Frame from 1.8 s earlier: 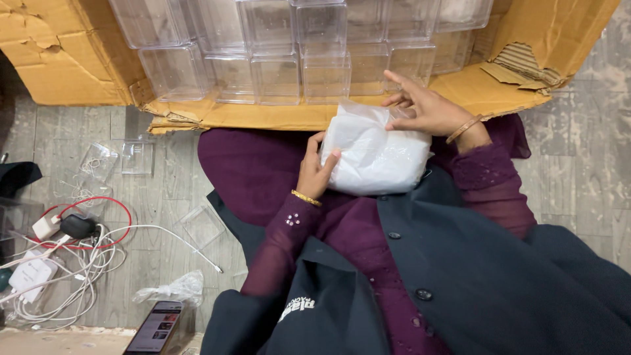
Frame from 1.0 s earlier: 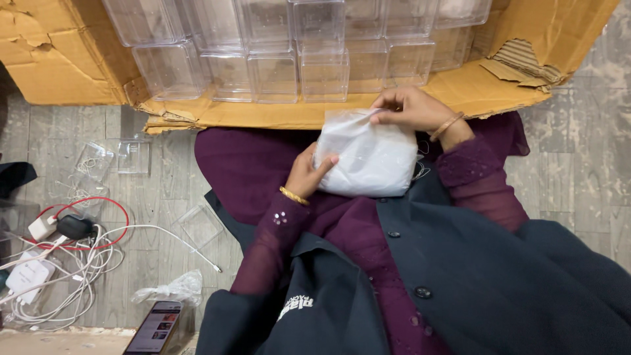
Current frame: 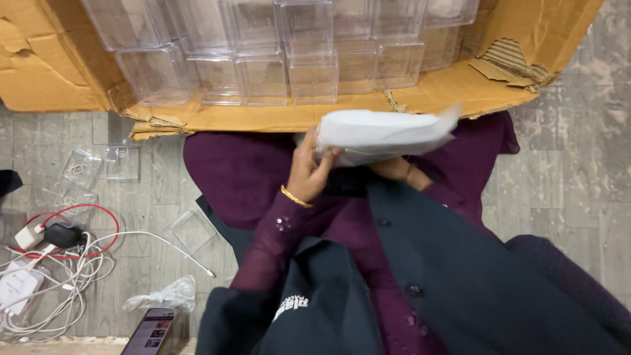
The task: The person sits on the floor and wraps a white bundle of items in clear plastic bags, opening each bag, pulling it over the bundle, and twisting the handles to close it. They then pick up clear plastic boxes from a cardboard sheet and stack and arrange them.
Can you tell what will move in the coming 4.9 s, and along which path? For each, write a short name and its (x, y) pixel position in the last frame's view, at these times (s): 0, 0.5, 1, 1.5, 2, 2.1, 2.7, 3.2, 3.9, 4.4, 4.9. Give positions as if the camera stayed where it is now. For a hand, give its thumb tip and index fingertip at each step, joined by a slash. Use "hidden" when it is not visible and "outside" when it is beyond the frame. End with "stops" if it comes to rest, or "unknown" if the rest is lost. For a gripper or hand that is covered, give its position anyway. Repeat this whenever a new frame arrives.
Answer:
white bundle of plastic bags: (380, 136) (347, 134) (358, 124) (348, 117) (344, 165) (344, 165) (351, 165) (344, 140) (350, 135) (348, 142) (348, 142)
left hand: (332, 148)/(326, 125) (313, 131)/(293, 107) (322, 130)/(310, 99) (315, 123)/(293, 81) (306, 124)/(309, 110) (296, 144)/(304, 131) (305, 168)/(312, 159) (314, 129)/(286, 94) (347, 144)/(331, 106) (315, 71)/(304, 50) (323, 65)/(321, 53)
right hand: (360, 158)/(355, 141) (368, 171)/(363, 159) (386, 132)/(381, 96) (359, 114)/(354, 85) (372, 123)/(365, 110) (387, 141)/(376, 126) (396, 162)/(388, 149) (379, 155)/(391, 115) (391, 167)/(398, 161) (345, 62)/(344, 53) (347, 63)/(347, 61)

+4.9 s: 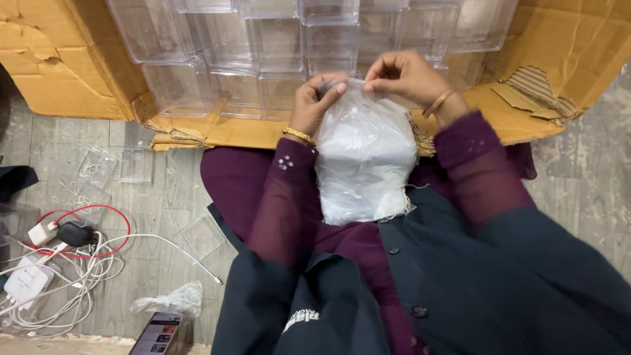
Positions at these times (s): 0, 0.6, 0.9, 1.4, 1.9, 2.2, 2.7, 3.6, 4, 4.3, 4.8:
thin clear plastic bag: (362, 116) (362, 120) (360, 127) (348, 109) (350, 87) (376, 115) (565, 170) hidden hidden hidden hidden
thin clear plastic bag: hidden hidden hidden hidden hidden hidden (385, 98) (388, 101) (372, 106) (358, 38) (352, 54)
clear plastic box: (336, 94) (336, 94) (336, 94) (341, 90) (349, 70) (385, 134) (559, 172) hidden hidden hidden hidden
left hand: (344, 86)/(341, 73) (344, 80)/(347, 94) (324, 99)/(320, 108) (313, 77)/(313, 63) (314, 43)/(312, 45) (370, 23)/(364, 21) (405, 59)/(405, 43) (403, 70)/(409, 57) (354, 59)/(359, 76) outside (311, 13)/outside
right hand: (368, 86)/(368, 83) (368, 75)/(369, 81) (393, 100)/(394, 107) (374, 74)/(367, 63) (368, 33)/(365, 32) (410, 69)/(365, 74) (608, 168)/(589, 168) (417, 79)/(411, 76) (411, 71)/(404, 82) outside (394, 6)/outside

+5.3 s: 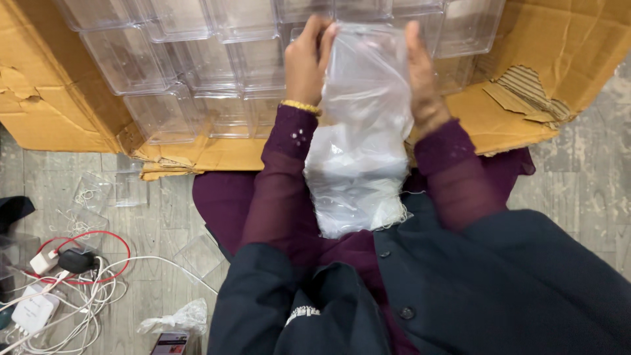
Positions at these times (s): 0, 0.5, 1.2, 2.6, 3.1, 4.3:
thin clear plastic bag: (365, 84) (595, 151) hidden hidden hidden hidden
thin clear plastic bag: hidden (300, 168) (318, 161) (368, 112) (366, 112) hidden
clear plastic box: (367, 64) (595, 154) hidden hidden hidden hidden
clear plastic box: hidden hidden hidden (366, 76) (367, 92) hidden
left hand: (331, 28)/(328, 28) (301, 157)/(320, 149) (330, 92)/(336, 87) (333, 57)/(335, 49) (339, 54)/(339, 55) (336, 121)/(336, 117)
right hand: (392, 42)/(364, 51) outside/(628, 145) (474, 91)/(471, 74) (397, 50)/(394, 44) (396, 54)/(388, 53) outside

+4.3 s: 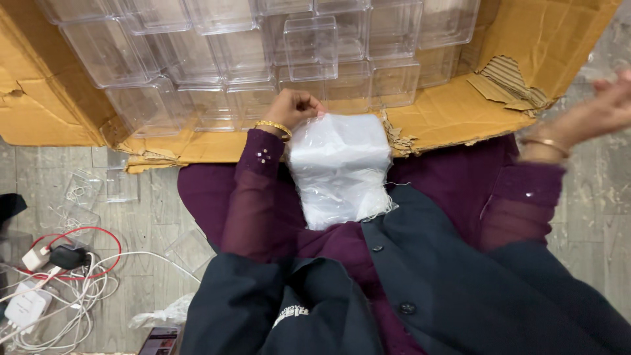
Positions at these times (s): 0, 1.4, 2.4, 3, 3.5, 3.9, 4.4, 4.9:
thin clear plastic bag: (330, 143) (329, 78) (357, 116) (570, 107) hidden hidden hidden hidden
thin clear plastic bag: hidden hidden hidden (335, 145) (336, 124) (340, 122) (347, 115) (387, 98)
clear plastic box: (312, 47) (319, 49) (360, 131) (570, 107) hidden hidden hidden hidden
left hand: (320, 114)/(321, 110) (287, 43)/(282, 39) (358, 30)/(353, 37) (323, 115)/(323, 115) (327, 80)/(326, 81) (330, 85)/(321, 85) (323, 81)/(322, 90) (369, 72)/(372, 63)
right hand: outside (348, 30)/(341, 27) (391, 82)/(367, 86) (596, 106)/(597, 109) (370, 85)/(365, 69) (352, 88)/(352, 85) (393, 88)/(390, 101) (420, 70)/(415, 59)

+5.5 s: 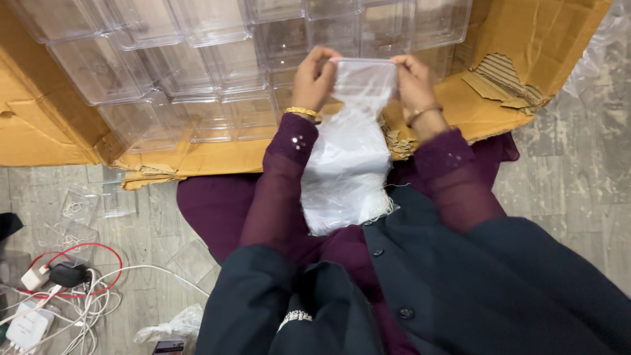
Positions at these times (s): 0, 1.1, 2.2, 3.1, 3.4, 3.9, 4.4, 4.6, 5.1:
thin clear plastic bag: (359, 104) (567, 125) hidden hidden hidden hidden hidden hidden hidden
thin clear plastic bag: hidden hidden (337, 144) (337, 125) (337, 124) (338, 117) (337, 116) (343, 113) (347, 119)
clear plastic box: (365, 81) (566, 128) hidden hidden hidden hidden hidden hidden hidden
clear plastic box: hidden hidden (341, 85) hidden hidden hidden hidden hidden (346, 99)
left hand: (337, 61)/(339, 60) (332, 91)/(336, 73) (302, 76)/(311, 77) (329, 92)/(327, 82) (327, 91)/(329, 80) (328, 88)/(330, 76) (313, 80)/(323, 86) (315, 83)/(313, 93) (321, 85)/(324, 72)
right hand: (393, 63)/(389, 61) (606, 143)/(596, 149) (339, 121)/(335, 117) (353, 89)/(346, 89) (351, 88)/(345, 86) (348, 84)/(347, 81) (353, 79)/(354, 91) (390, 71)/(389, 84) (379, 84)/(373, 74)

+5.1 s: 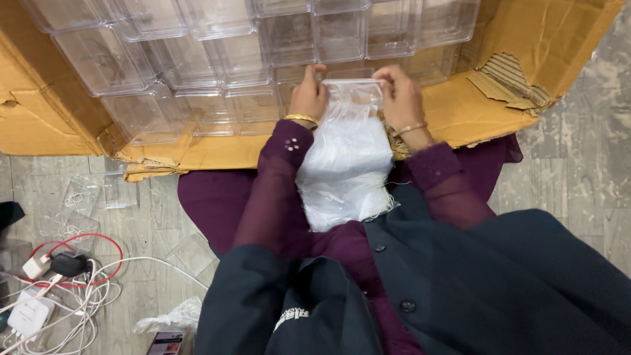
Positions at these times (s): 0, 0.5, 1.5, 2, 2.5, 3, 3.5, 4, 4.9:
thin clear plastic bag: (350, 116) (370, 86) (579, 81) hidden hidden hidden hidden hidden hidden
thin clear plastic bag: hidden hidden (363, 109) (368, 94) (348, 96) (243, 27) (326, 35) (353, 44) (423, 88)
clear plastic box: (350, 97) (375, 65) (579, 81) hidden hidden hidden hidden hidden hidden
clear plastic box: hidden hidden hidden hidden hidden outside outside (351, 8) (423, 103)
left hand: (325, 81)/(328, 68) (350, 36)/(346, 38) (393, 61)/(402, 55) (375, 46)/(386, 42) (300, 68)/(300, 82) outside outside outside (365, 22)/(357, 22)
right hand: (384, 82)/(377, 71) (401, 35)/(400, 35) (598, 88)/(601, 92) (398, 71)/(400, 45) (383, 51)/(379, 69) outside outside outside (460, 56)/(444, 60)

